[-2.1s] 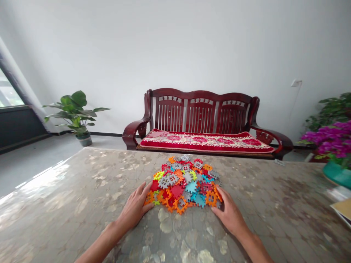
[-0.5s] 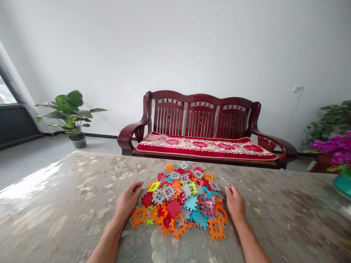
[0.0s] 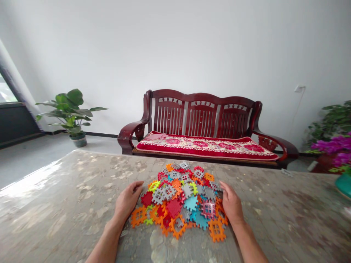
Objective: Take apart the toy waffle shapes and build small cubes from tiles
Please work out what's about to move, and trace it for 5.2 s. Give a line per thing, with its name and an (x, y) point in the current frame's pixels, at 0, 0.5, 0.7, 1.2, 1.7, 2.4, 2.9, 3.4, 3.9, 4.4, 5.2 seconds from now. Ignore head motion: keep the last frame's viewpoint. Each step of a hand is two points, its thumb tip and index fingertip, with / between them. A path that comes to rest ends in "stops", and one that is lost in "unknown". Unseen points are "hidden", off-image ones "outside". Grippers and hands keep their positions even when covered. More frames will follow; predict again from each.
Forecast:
red hollow frame tile: hidden hidden hidden hidden hidden hidden hidden (220, 184) (232, 192) (233, 189) (234, 186)
gray waffle tile: (217, 187) (216, 187) (216, 188) (219, 185) (221, 193) (214, 195) (210, 194) (221, 198) stops
left hand: (141, 187)/(142, 184) (142, 187)/(144, 184) (142, 187)/(144, 184) (142, 187)/(144, 184) (142, 187)/(144, 184) (142, 187)/(144, 184) (149, 188)/(152, 186) stops
right hand: (224, 191)/(219, 182) (222, 192)/(218, 183) (220, 191)/(216, 184) (224, 188)/(222, 186) (227, 188)/(224, 187) (221, 192)/(217, 188) (217, 195)/(210, 187) (226, 185)/(223, 184) (239, 189)/(240, 183) (232, 189)/(233, 184) (232, 187)/(236, 183)

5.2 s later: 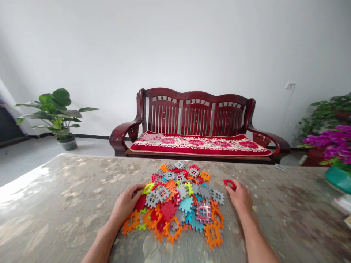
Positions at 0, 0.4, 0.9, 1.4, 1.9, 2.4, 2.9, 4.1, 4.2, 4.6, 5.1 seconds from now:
red waffle tile: (203, 212) (203, 212) (203, 212) (203, 212) (203, 214) (205, 212) (225, 188) (232, 186) (230, 184) stops
right hand: (228, 185)/(232, 180) (229, 185)/(233, 181) (229, 185)/(232, 182) (236, 185)/(237, 183) (206, 207)/(208, 207) (205, 210)/(205, 207) (231, 193)/(230, 193) (230, 186)/(238, 181) (229, 184)/(238, 179) stops

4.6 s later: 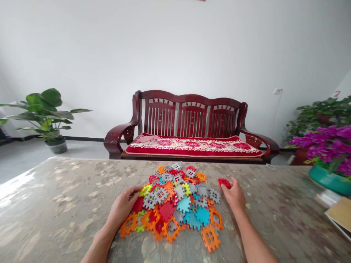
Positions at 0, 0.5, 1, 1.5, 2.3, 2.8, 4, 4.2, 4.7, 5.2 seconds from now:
red waffle tile: hidden hidden hidden hidden hidden (197, 179) (216, 183) (217, 186) (222, 187) (229, 196)
right hand: (223, 183)/(231, 177) (223, 184)/(231, 178) (223, 183)/(229, 179) (223, 183)/(230, 178) (202, 185)/(198, 182) (201, 183)/(197, 184) (222, 182)/(220, 180) (221, 185)/(219, 182) (228, 185)/(224, 183) (231, 198)/(230, 190)

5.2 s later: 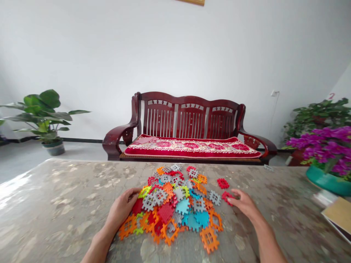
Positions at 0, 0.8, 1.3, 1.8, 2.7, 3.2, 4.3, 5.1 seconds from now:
red waffle tile: (228, 197) (230, 189) (225, 180) stops
right hand: (230, 199)/(229, 191) (229, 192)/(229, 187) (223, 182)/(228, 178) (220, 183)/(230, 179) (220, 183)/(228, 177) (220, 183)/(229, 178) (198, 176)/(197, 168) (198, 179)/(190, 168)

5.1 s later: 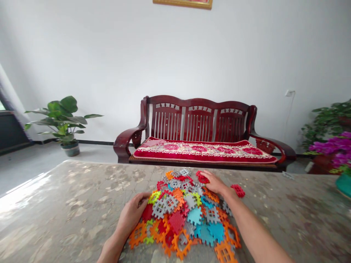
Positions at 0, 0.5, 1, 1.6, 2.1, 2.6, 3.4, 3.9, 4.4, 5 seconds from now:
red waffle tile: (203, 178) (207, 174) (222, 193) (224, 194) (235, 188) (240, 187) stops
right hand: (209, 185)/(200, 173) (211, 178)/(206, 175) (236, 204)/(226, 189) (222, 196)/(225, 189) (234, 191)/(236, 184) (239, 190)/(245, 184) (238, 191)/(243, 185) (235, 196)/(231, 191) (234, 199)/(228, 196) (228, 200)/(226, 193)

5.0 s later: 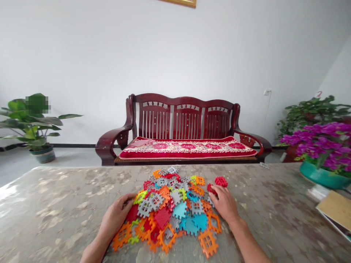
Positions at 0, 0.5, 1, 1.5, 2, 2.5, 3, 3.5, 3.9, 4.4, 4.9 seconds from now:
red waffle tile: (212, 188) (212, 186) (210, 188) (207, 187) (213, 185) (214, 186) (219, 182) (221, 180) (228, 179) (230, 181) (236, 190)
right hand: (212, 192)/(210, 186) (214, 190)/(212, 184) (212, 192)/(210, 183) (210, 190)/(207, 187) (218, 188)/(216, 178) (217, 191)/(216, 180) (222, 186)/(221, 176) (221, 185)/(224, 175) (228, 182)/(229, 176) (227, 181)/(231, 179) (234, 189)/(237, 187)

